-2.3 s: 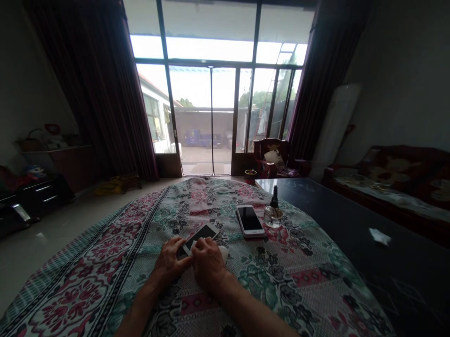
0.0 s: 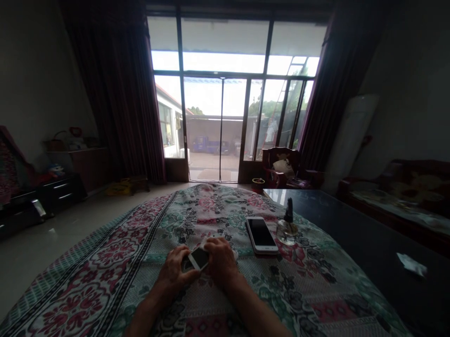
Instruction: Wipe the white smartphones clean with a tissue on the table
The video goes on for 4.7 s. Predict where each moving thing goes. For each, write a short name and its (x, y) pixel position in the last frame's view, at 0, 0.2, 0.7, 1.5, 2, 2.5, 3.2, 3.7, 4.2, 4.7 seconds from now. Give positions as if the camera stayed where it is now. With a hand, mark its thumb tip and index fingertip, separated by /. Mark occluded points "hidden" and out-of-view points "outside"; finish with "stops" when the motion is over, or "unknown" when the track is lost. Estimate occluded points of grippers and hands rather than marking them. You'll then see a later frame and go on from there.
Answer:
small white smartphone: (201, 256) (204, 255) (201, 256) (206, 254) (209, 248) (204, 253) (204, 253) (205, 248) (206, 250) (203, 251)
white tissue: (205, 242) (214, 239) (233, 254) (220, 239) (228, 259) (215, 239) (213, 239) (229, 256) (220, 237) (230, 250)
left hand: (196, 271)/(193, 255) (195, 271)/(193, 255) (196, 270)/(192, 255) (196, 270)/(192, 254) (197, 269)/(193, 255) (197, 268)/(193, 253) (197, 268)/(193, 252) (195, 265)/(192, 248) stops
right hand: (208, 250)/(201, 252) (218, 243)/(210, 243) (206, 253)/(199, 252) (226, 248)/(216, 244) (199, 272)/(192, 265) (215, 250)/(209, 245) (215, 249)/(208, 246) (204, 267)/(198, 258) (223, 245)/(215, 238) (203, 267)/(196, 253)

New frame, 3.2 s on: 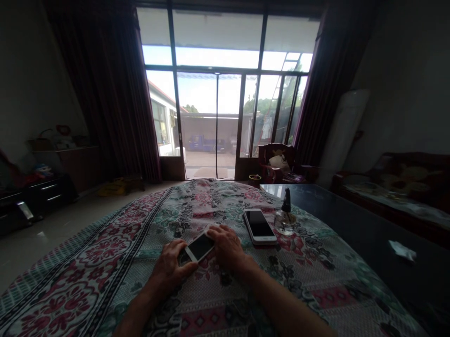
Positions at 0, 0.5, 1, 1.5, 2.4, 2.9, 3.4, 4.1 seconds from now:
small white smartphone: (201, 246) (202, 241) (203, 243) (200, 245) (201, 245) (204, 240) (203, 240) (206, 237)
white tissue: (210, 231) (227, 248) (217, 230) (228, 242) (231, 243) (220, 243) (225, 243) (227, 246)
right hand: (212, 241)/(205, 239) (201, 260)/(194, 251) (220, 237)/(212, 231) (200, 260)/(192, 246) (209, 245)/(200, 245) (194, 254)/(185, 249) (200, 256)/(190, 260) (201, 253)/(196, 256)

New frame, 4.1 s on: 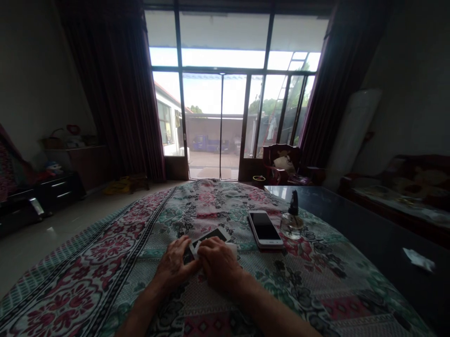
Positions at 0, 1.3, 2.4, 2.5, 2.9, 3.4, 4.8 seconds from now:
small white smartphone: (210, 239) (203, 246) (204, 258) (207, 260) (212, 256) (202, 251) (201, 254)
white tissue: (231, 249) (241, 246) (210, 235) (211, 230) (220, 230) (211, 232) (216, 245)
left hand: (198, 259)/(193, 242) (195, 259)/(193, 241) (190, 249)/(188, 244) (191, 249)/(190, 239) (223, 270)/(200, 239) (202, 265)/(195, 252) (196, 265)/(194, 245)
right hand: (205, 255)/(200, 257) (216, 244)/(211, 241) (217, 237)/(211, 236) (219, 234)/(212, 232) (223, 230)/(217, 230) (218, 232)/(211, 232) (218, 247)/(215, 253)

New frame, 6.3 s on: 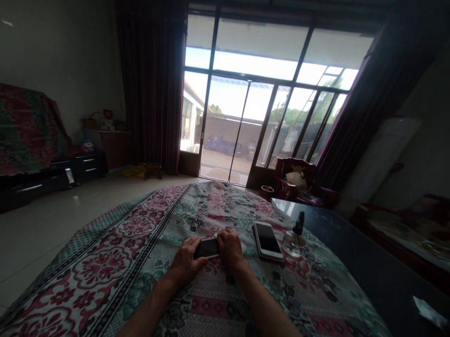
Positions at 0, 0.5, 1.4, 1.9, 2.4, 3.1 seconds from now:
white tissue: (223, 252) (223, 251) (220, 254) (237, 252) (236, 254) (238, 306)
left hand: (203, 258)/(203, 239) (202, 259)/(201, 238) (193, 261)/(195, 232) (194, 260)/(192, 231) (194, 258)/(192, 235) (198, 259)/(195, 243)
right hand: (220, 236)/(216, 242) (226, 255)/(221, 257) (198, 255)/(191, 256) (216, 250)/(207, 244) (212, 251)/(203, 248) (235, 267)/(223, 265)

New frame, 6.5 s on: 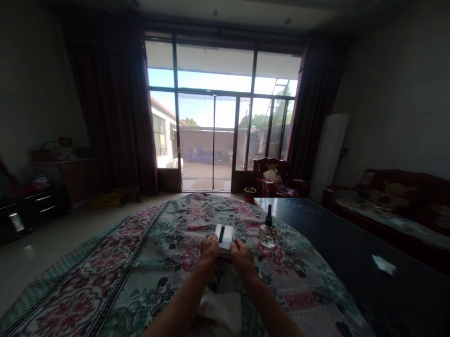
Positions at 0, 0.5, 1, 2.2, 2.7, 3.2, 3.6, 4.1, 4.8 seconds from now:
small white smartphone: (225, 237) (143, 258) (90, 273) (86, 277) (83, 279) (78, 282) stops
stack of larger white smartphones: (225, 250) (140, 278) (88, 288) (91, 291) (89, 292) (85, 294) stops
white tissue: (221, 309) (221, 309) (221, 309) (221, 309) (221, 309) (212, 315) (207, 272) (201, 273) (202, 268)
left hand: (221, 236)/(219, 237) (117, 265)/(130, 262) (56, 282)/(70, 284) (55, 289)/(60, 295) unknown
right hand: (232, 242)/(226, 244) (142, 268)/(143, 260) (88, 283)/(88, 279) (74, 318)/(93, 278) outside/(89, 334) (228, 303)/(229, 309) (220, 264)/(220, 272) (209, 275)/(207, 271) (211, 270)/(213, 274)

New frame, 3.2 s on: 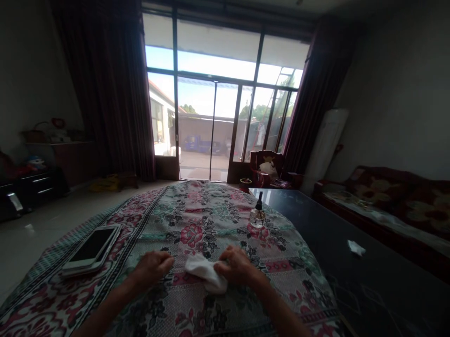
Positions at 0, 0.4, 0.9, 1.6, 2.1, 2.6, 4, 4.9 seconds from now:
white tissue: (206, 272) (203, 241) (198, 244) (199, 239) (203, 241) (202, 248) (204, 234) (197, 246)
left hand: (171, 259)/(163, 266) (195, 229)/(206, 245) (201, 237)/(202, 237) (199, 235)/(200, 233) (198, 242)/(200, 236) (198, 238)/(197, 242) (186, 226)/(185, 229) (192, 230)/(193, 232)
right hand: (219, 265)/(220, 269) (214, 235)/(214, 242) (205, 244)/(203, 242) (207, 240)/(208, 244) (216, 234)/(212, 236) (213, 235)/(213, 230) (207, 238)/(204, 240) (201, 262)/(196, 250)

